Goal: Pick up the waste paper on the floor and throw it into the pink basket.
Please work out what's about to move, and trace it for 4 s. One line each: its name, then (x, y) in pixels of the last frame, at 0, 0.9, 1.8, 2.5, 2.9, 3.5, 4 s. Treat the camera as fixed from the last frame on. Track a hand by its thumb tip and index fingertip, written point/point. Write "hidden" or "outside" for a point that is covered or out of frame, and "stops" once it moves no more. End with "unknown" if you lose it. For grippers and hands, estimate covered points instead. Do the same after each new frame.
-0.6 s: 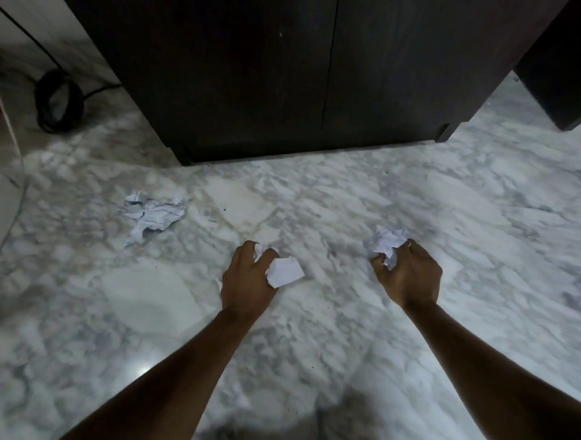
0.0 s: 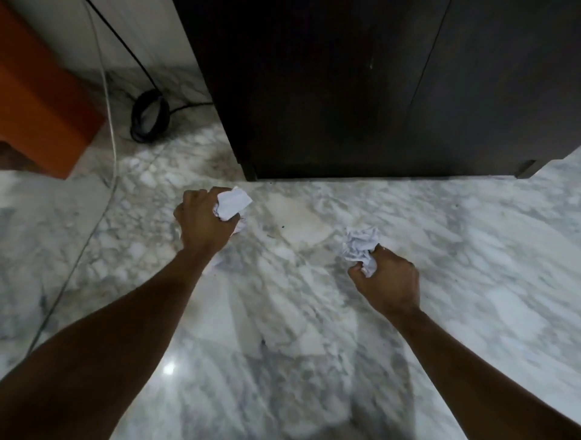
crumpled white paper: (231, 203) (326, 255) outside hidden hidden hidden hidden
crumpled white paper: (361, 249) (410, 237) hidden hidden hidden hidden hidden
left hand: (237, 212)/(230, 198) (329, 269)/(321, 262) outside unknown
right hand: (359, 267)/(366, 262) (394, 252)/(403, 260) unknown

